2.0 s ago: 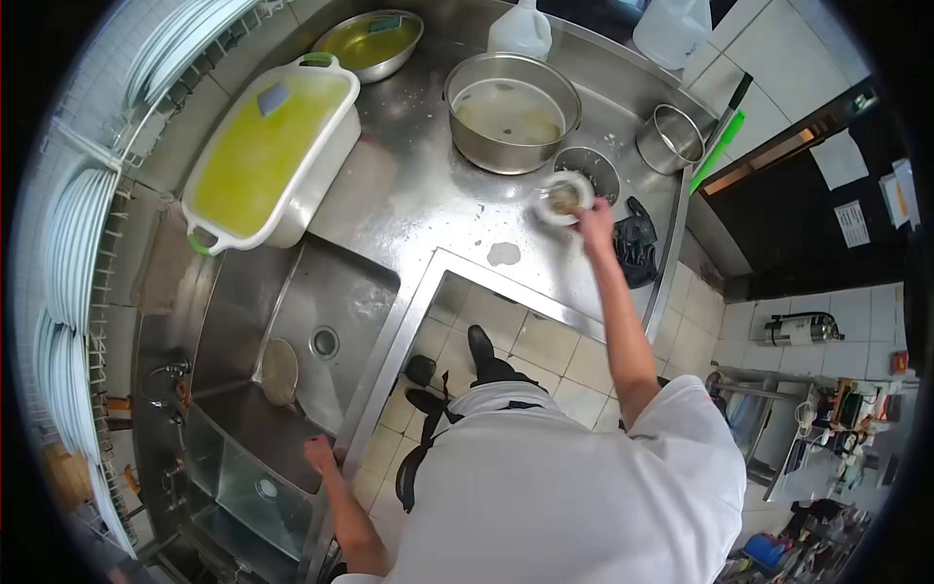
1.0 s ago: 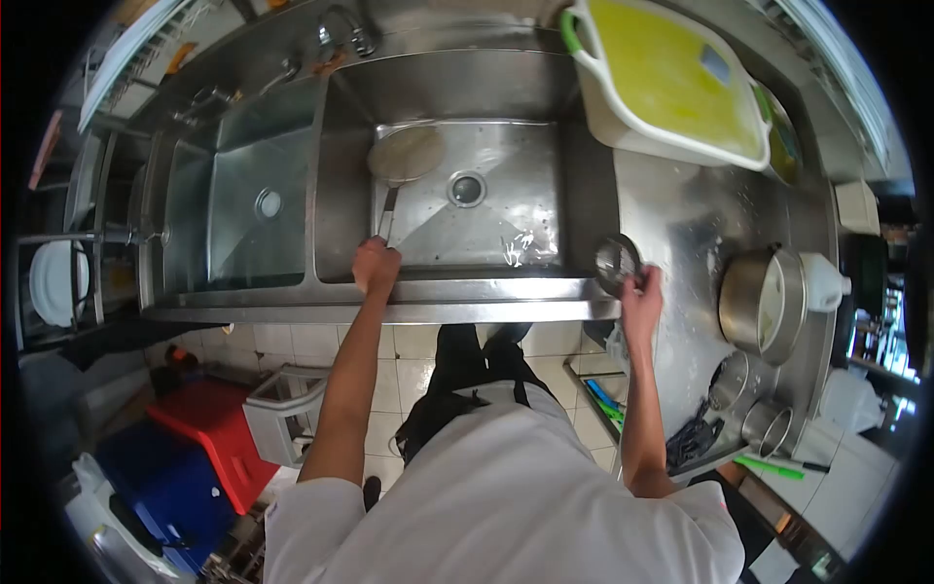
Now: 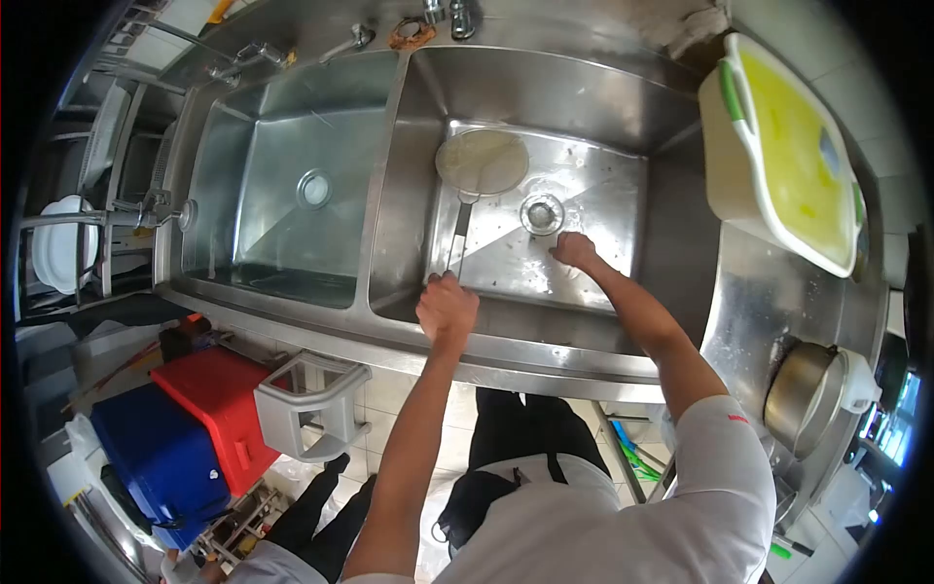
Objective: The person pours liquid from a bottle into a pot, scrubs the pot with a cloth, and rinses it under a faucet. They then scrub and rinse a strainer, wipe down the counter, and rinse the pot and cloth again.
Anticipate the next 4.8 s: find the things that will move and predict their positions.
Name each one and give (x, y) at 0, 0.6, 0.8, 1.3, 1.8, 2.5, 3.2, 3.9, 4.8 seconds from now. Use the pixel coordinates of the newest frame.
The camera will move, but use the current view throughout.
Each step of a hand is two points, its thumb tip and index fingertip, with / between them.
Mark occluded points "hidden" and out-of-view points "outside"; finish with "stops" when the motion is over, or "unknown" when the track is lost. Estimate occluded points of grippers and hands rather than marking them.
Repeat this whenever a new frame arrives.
left hand: (461, 290)/(453, 290) (462, 294)/(451, 285) (473, 278)/(463, 270) (556, 296)/(550, 284) (557, 335)/(551, 322) (563, 339)/(551, 332) (380, 456)/(379, 452) (312, 460)/(303, 458) (282, 412)/(275, 410)
right hand: (552, 251)/(564, 247) (738, 400)/(739, 391) (734, 458)/(731, 452) (822, 454)/(823, 451) (816, 413)/(813, 411) (727, 504)/(732, 501) (589, 531)/(593, 526) (426, 408)/(426, 402) (380, 228)/(390, 219)

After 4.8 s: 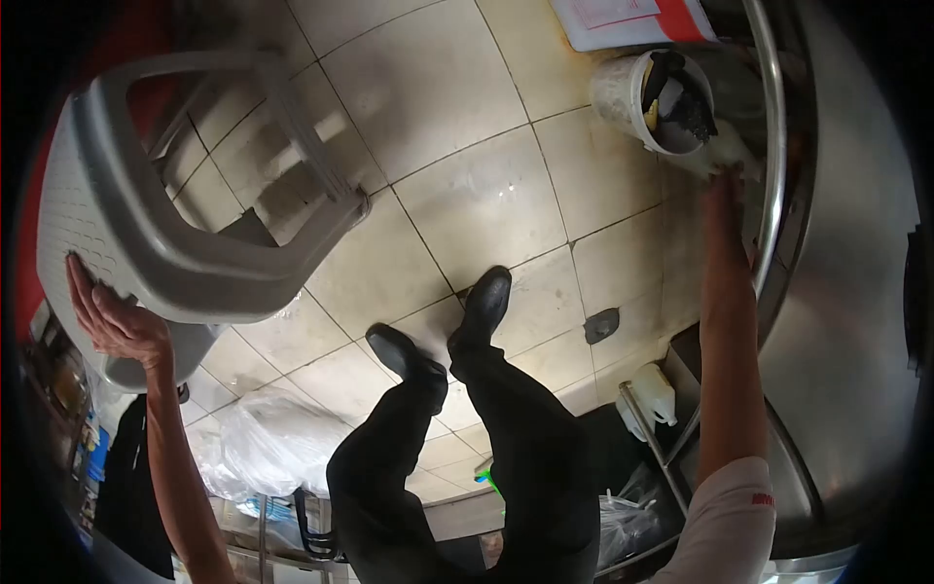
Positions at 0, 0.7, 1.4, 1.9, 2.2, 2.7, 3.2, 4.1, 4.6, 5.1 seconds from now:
plastic jug of pale yellow liquid: (721, 153) (537, 433) outside outside outside outside outside outside outside outside
white jug cap: hidden (559, 425) outside outside hidden hidden hidden outside hidden hidden
left hand: (96, 293)/(73, 248) (125, 390)/(91, 348) outside outside outside outside outside outside outside (778, 556)/(773, 551)
right hand: (719, 164)/(725, 172) (556, 457)/(565, 448) outside outside outside outside outside outside outside outside

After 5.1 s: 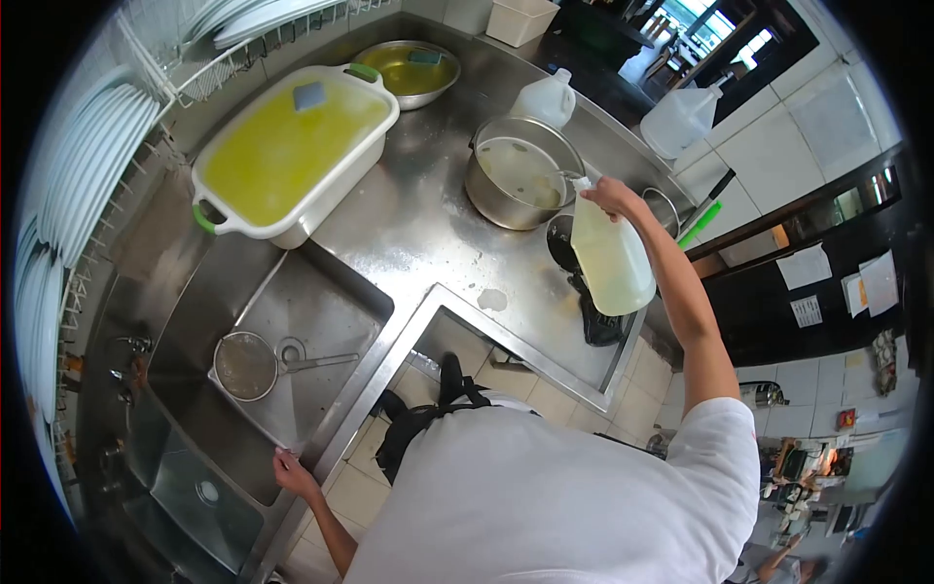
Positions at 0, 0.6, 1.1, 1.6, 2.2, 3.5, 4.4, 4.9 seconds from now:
plastic jug of pale yellow liquid: (610, 253) (611, 255) (584, 253) (605, 217) (622, 187) stops
white jug cap: hidden hidden hidden hidden (610, 185) (660, 158) stops
black rubber gloves: (601, 321) (601, 321) (601, 321) (601, 321) (601, 321) (590, 284) (538, 192) (520, 213)
large steel pot: (522, 172) (522, 172) (522, 172) (522, 172) (522, 172) (522, 172) (522, 172) (503, 189)
left hand: (280, 449)/(289, 453) (334, 405)/(328, 399) (403, 339)/(398, 348) (365, 383)/(363, 395) (625, 190)/(617, 182) (600, 264)/(598, 256) (524, 198)/(516, 193) (500, 209)/(487, 195)
right hand: (582, 192)/(606, 206) (578, 202)/(595, 206) (598, 196)/(607, 217) (640, 177)/(639, 196) (647, 207)/(662, 203) (591, 291)/(597, 288) (511, 188)/(508, 172) (486, 217)/(478, 197)

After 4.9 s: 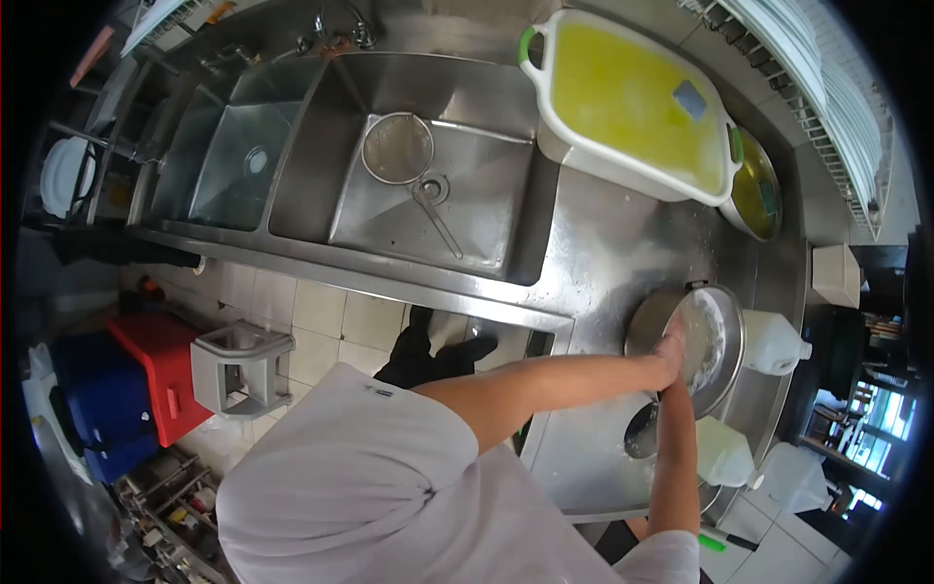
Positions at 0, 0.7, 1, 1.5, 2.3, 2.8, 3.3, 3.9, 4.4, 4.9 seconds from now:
black rubber gloves: (670, 375) (628, 360) (634, 355) (654, 326) (635, 315) (501, 171) (382, 134) (382, 90) (393, 104) (384, 121)
large steel pot: (687, 347) (654, 334) stops
left hand: (669, 354)/(677, 334) (622, 354)/(639, 328) (651, 324)/(651, 317) (647, 324)/(643, 317) (387, 86)/(394, 90) (350, 30)/(362, 35) (326, 35)/(352, 35) (391, 63)/(402, 77) (399, 102)/(403, 87) (393, 87)/(391, 88)
right hand: (656, 342)/(670, 324) (634, 351)/(639, 324) (660, 360)/(669, 353) (624, 338)/(655, 324) (647, 321)/(663, 304) (532, 195)/(546, 161) (394, 131)/(392, 116) (390, 81)/(389, 65) (407, 92)/(394, 86) (400, 103)/(398, 113)

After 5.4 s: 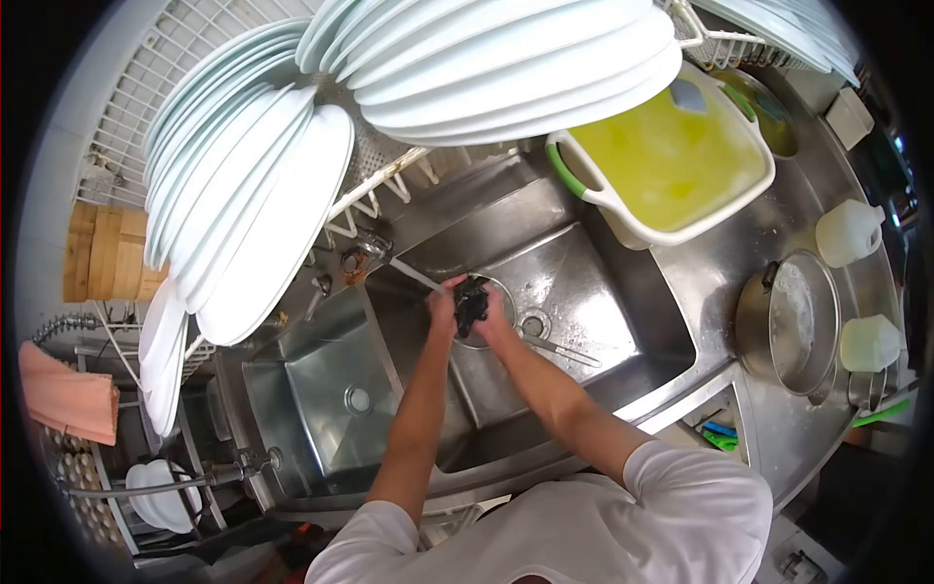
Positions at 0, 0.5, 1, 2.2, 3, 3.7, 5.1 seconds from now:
black rubber gloves: (470, 304) (446, 305) (450, 277) (544, 364) (499, 583) (424, 483) hidden
left hand: (451, 281)/(462, 276) (439, 281)/(440, 271) (442, 271)/(431, 262) (539, 347)/(545, 341) outside/(489, 578) (409, 499)/(422, 484) (436, 436)/(458, 435)
right hand: (481, 282)/(471, 282) (454, 280)/(440, 282) (448, 278)/(429, 280) (548, 326)/(541, 333) (664, 339)/(658, 347) (698, 389)/(697, 367) (427, 265)/(426, 271)

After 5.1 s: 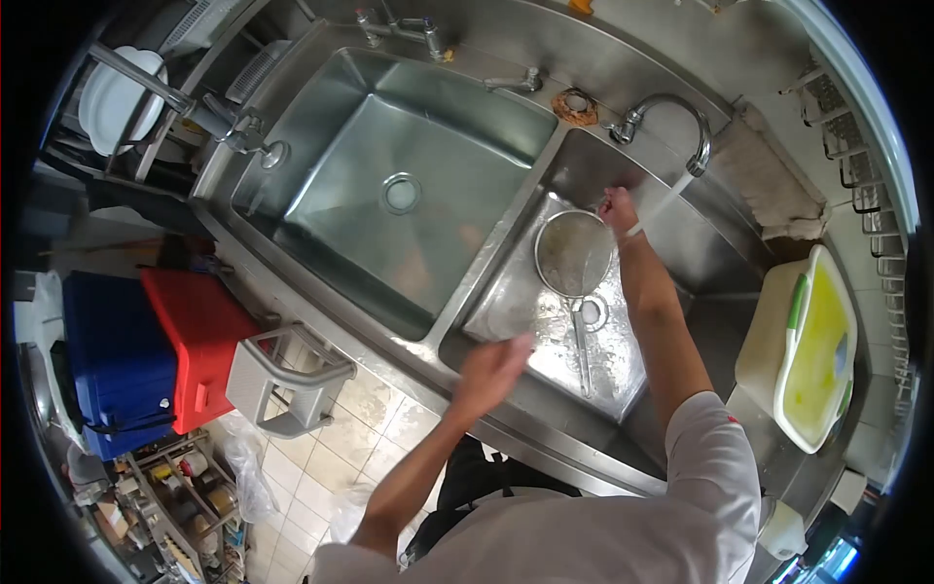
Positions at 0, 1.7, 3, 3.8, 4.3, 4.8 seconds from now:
long-handled mesh strainer: (574, 254) hidden (588, 227) (605, 254) (613, 311) (618, 302)

